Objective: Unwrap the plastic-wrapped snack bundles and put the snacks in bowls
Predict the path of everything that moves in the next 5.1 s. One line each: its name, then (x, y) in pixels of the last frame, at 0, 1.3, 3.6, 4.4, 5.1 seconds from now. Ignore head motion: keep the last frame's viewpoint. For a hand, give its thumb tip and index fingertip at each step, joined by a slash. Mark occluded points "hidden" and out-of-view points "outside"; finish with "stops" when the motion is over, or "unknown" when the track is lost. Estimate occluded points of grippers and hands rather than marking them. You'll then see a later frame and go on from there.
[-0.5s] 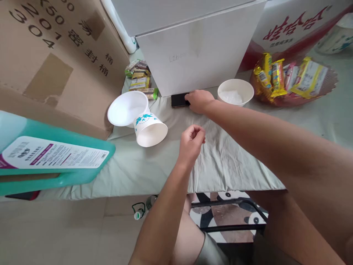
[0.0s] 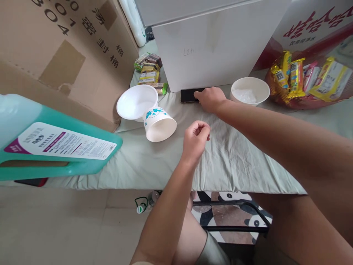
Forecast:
green-edged cracker packs: (158, 88) (158, 88) hidden (151, 70) (226, 120)
clear plastic wrap: (158, 88) (158, 88) hidden (151, 70) (226, 120)
left hand: (208, 127)/(209, 132) (193, 124)/(186, 124) (178, 122)/(176, 123) (179, 119)/(179, 122) (225, 112)/(219, 115)
right hand: (203, 102)/(198, 100) (210, 132)/(205, 125) unknown

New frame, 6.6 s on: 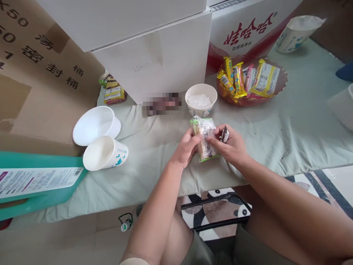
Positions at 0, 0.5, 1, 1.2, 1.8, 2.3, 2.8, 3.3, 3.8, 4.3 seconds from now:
green-edged cracker packs: (205, 138) (195, 131) (198, 129) (198, 128) (183, 124) (181, 127) (192, 138) (194, 142) (197, 133) (197, 134)
clear plastic wrap: (205, 138) (195, 130) (200, 127) (199, 127) (183, 124) (181, 127) (197, 137) (191, 139) (193, 132) (192, 135)
white utility knife: (224, 136) (225, 132) (217, 147) (216, 147) (212, 151) (227, 128) (237, 128) stops
left hand: (205, 136)/(204, 128) (199, 131)/(192, 118) (202, 134)/(199, 128) (200, 134)/(199, 128) (180, 123)/(171, 120) (178, 123)/(170, 120) (190, 138)/(178, 121) (170, 131)/(171, 133) (171, 131)/(163, 122) (173, 135)/(171, 134)
right hand: (207, 138)/(215, 137) (218, 125)/(217, 129) (204, 134)/(207, 147) (202, 136)/(206, 149) (200, 148)/(209, 160) (225, 129)/(222, 127) (211, 148)/(204, 139) (224, 143)/(222, 146) (223, 129)/(221, 123) (218, 134)/(213, 134)

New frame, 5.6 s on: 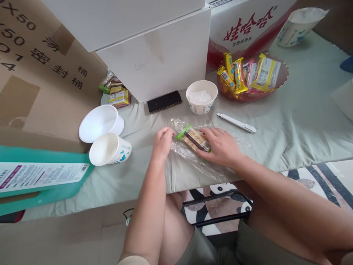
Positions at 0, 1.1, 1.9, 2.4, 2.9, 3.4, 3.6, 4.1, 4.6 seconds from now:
green-edged cracker packs: (195, 140) (206, 126) (207, 136) (245, 86) (252, 65) stops
clear plastic wrap: (190, 151) (197, 147) (194, 153) (174, 144) (178, 146) (194, 140) (198, 135) (201, 137) (194, 145)
left hand: (173, 135)/(175, 136) (174, 119)/(171, 118) (198, 140)/(200, 142) (173, 127)/(173, 128) (177, 129)/(177, 132) (181, 132)/(181, 133) (175, 128)/(175, 130) (173, 130)/(173, 132) (173, 125)/(171, 126)
right hand: (197, 149)/(198, 133) (204, 135)/(205, 124) (201, 138)/(200, 130) (228, 98)/(239, 87) (229, 108)/(230, 102) (210, 126)/(208, 131) (224, 119)/(219, 122) (231, 118)/(225, 123) (222, 123)/(221, 140)

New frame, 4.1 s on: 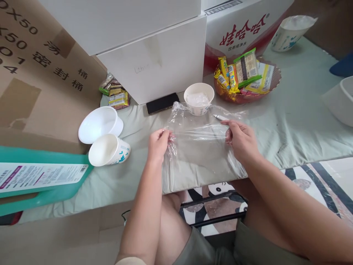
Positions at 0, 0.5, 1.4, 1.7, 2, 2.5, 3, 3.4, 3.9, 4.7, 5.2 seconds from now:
clear plastic wrap: (199, 137) (191, 145) (195, 146) (195, 146) (192, 145) (194, 139) (203, 142) (194, 149) (192, 152) (197, 135) (203, 144)
left hand: (171, 131)/(172, 133) (171, 126)/(169, 127) (169, 126)/(168, 134) (170, 129)/(165, 131) (171, 132)/(162, 130) (165, 127)/(158, 127) (175, 140)/(169, 130) (160, 136)/(157, 131) (153, 130)/(154, 134) (166, 132)/(151, 115) (199, 141)/(202, 131)
right hand: (227, 118)/(221, 123) (218, 124)/(217, 140) (228, 124)/(222, 127) (227, 128)/(224, 126) (222, 127)/(220, 119) (233, 117)/(233, 122) (243, 112)/(242, 112) (226, 135)/(224, 125) (246, 121)/(246, 123) (227, 126)/(239, 109) (231, 127)/(236, 116)

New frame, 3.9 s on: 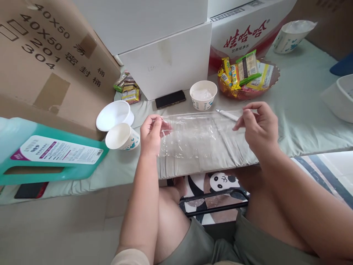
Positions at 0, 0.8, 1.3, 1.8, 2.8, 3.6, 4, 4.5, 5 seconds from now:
clear plastic wrap: (194, 137) (199, 128) (204, 134) (201, 126) (189, 128) (190, 127) (193, 127) (196, 127) (200, 125)
left hand: (162, 116)/(162, 121) (171, 123)/(159, 109) (201, 131)/(204, 123) (213, 136)/(219, 124) (183, 135)/(183, 123) (183, 122)/(172, 111) (185, 125)/(184, 126) (179, 121)/(182, 126) (196, 127)/(192, 118)
right hand: (241, 110)/(241, 113) (226, 118)/(238, 103) (229, 118)/(234, 109) (216, 114)/(219, 105) (194, 128)/(193, 118) (200, 123)/(204, 110) (199, 121)/(201, 124) (213, 114)/(212, 118) (202, 123)/(207, 126)

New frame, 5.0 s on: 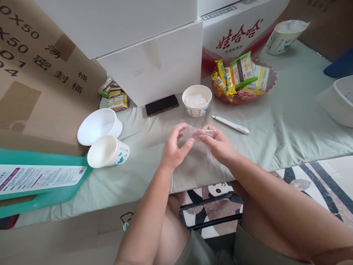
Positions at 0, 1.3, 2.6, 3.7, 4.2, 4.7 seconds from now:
clear plastic wrap: (196, 135) hidden (261, 86) stops
paper bowl of crumpled plastic: (196, 100) (197, 96) (213, 84) (277, 74) (296, 68) (305, 62)
red scalloped snack bowl: (244, 83) (244, 83) (267, 72) (274, 61) (299, 49) (287, 32)
left hand: (192, 139)/(188, 128) (169, 132)/(167, 136) (208, 93)/(202, 84) (263, 62)/(258, 66) (293, 52)/(297, 52) (288, 32)/(289, 32)
right hand: (198, 135)/(204, 138) (182, 109)/(194, 109) (265, 90)/(263, 90) (262, 90)/(265, 81) (273, 85)/(277, 80) (264, 87)/(277, 79)

